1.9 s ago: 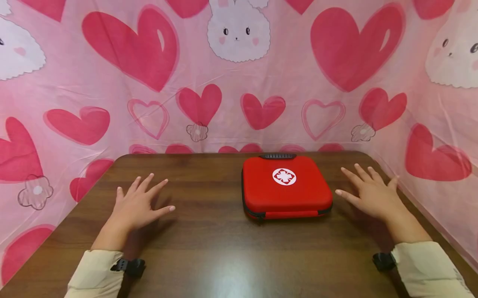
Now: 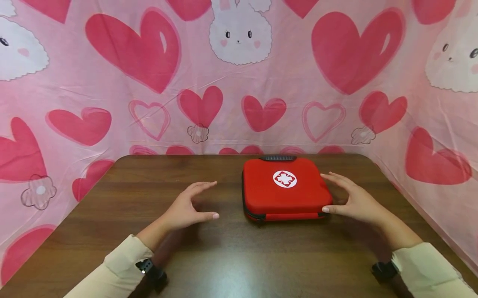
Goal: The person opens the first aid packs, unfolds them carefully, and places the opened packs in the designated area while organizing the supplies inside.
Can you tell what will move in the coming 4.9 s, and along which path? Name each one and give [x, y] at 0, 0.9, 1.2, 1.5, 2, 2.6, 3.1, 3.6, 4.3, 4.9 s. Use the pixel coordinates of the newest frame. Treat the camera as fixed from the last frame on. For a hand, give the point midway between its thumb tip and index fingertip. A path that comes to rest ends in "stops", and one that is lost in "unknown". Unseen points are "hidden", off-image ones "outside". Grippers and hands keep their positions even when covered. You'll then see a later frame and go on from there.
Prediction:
left hand: [217, 201] [243, 213] [248, 223] [254, 224] [252, 221] [243, 217] [235, 205] [237, 215] [233, 195] [230, 180]

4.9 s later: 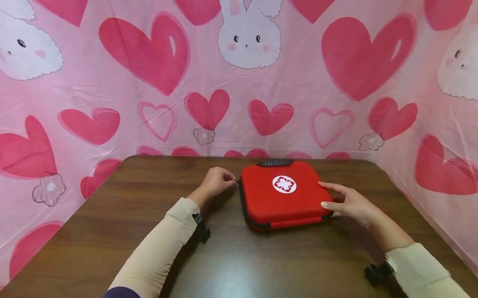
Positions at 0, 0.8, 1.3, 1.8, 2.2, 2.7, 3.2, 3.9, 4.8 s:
left hand: [235, 183] [234, 183] [232, 192] [234, 202] [235, 206] [234, 196] [238, 190] [238, 196] [236, 188]
right hand: [322, 195] [321, 189] [323, 180] [323, 185] [319, 185] [318, 185] [312, 183] [309, 186] [306, 187]

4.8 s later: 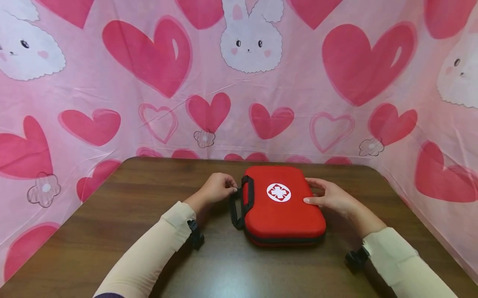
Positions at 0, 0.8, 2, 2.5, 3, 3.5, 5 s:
left hand: [236, 191] [231, 185] [223, 192] [225, 199] [227, 206] [227, 208] [230, 180]
right hand: [306, 191] [303, 193] [314, 192] [316, 183] [318, 190] [316, 189] [307, 186]

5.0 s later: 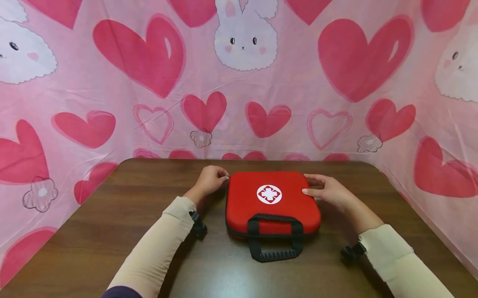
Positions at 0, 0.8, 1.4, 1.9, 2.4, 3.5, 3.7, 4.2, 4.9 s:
left hand: [227, 179] [220, 183] [221, 190] [222, 205] [232, 220] [232, 211] [233, 211] [231, 214] [252, 204]
right hand: [304, 184] [306, 194] [313, 184] [317, 180] [314, 194] [306, 193] [305, 191] [308, 192] [323, 204]

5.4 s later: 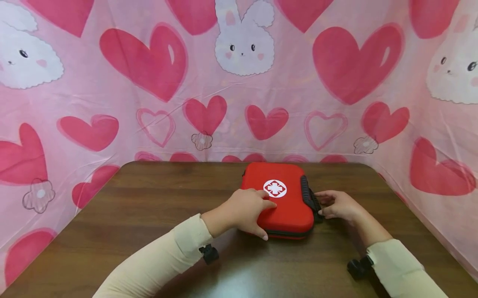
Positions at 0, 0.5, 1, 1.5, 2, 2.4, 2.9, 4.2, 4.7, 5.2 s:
red zippered first aid case: [275, 199] [275, 200] [276, 198] [275, 198] [275, 198] [273, 197] [272, 194] [266, 195] [258, 196] [253, 198]
left hand: [273, 223] [271, 221] [268, 215] [267, 215] [272, 216] [272, 211] [267, 204] [242, 192] [226, 189] [208, 180]
right hand: [319, 208] [318, 209] [317, 206] [312, 202] [310, 197] [309, 197] [307, 201] stops

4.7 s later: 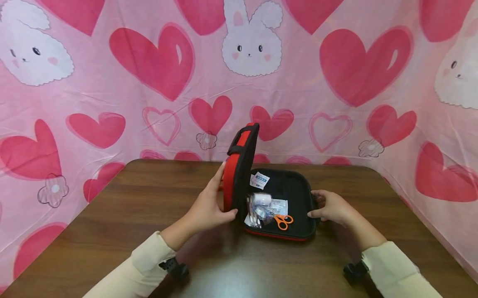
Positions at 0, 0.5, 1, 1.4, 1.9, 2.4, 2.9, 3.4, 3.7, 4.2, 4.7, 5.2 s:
red zippered first aid case: [263, 196] [258, 198] [253, 198] [252, 200] stops
left hand: [231, 188] [214, 179] [188, 175] [182, 192] [178, 205] [180, 203] [188, 195] [205, 194] [219, 192] [240, 191] [260, 194] [269, 202]

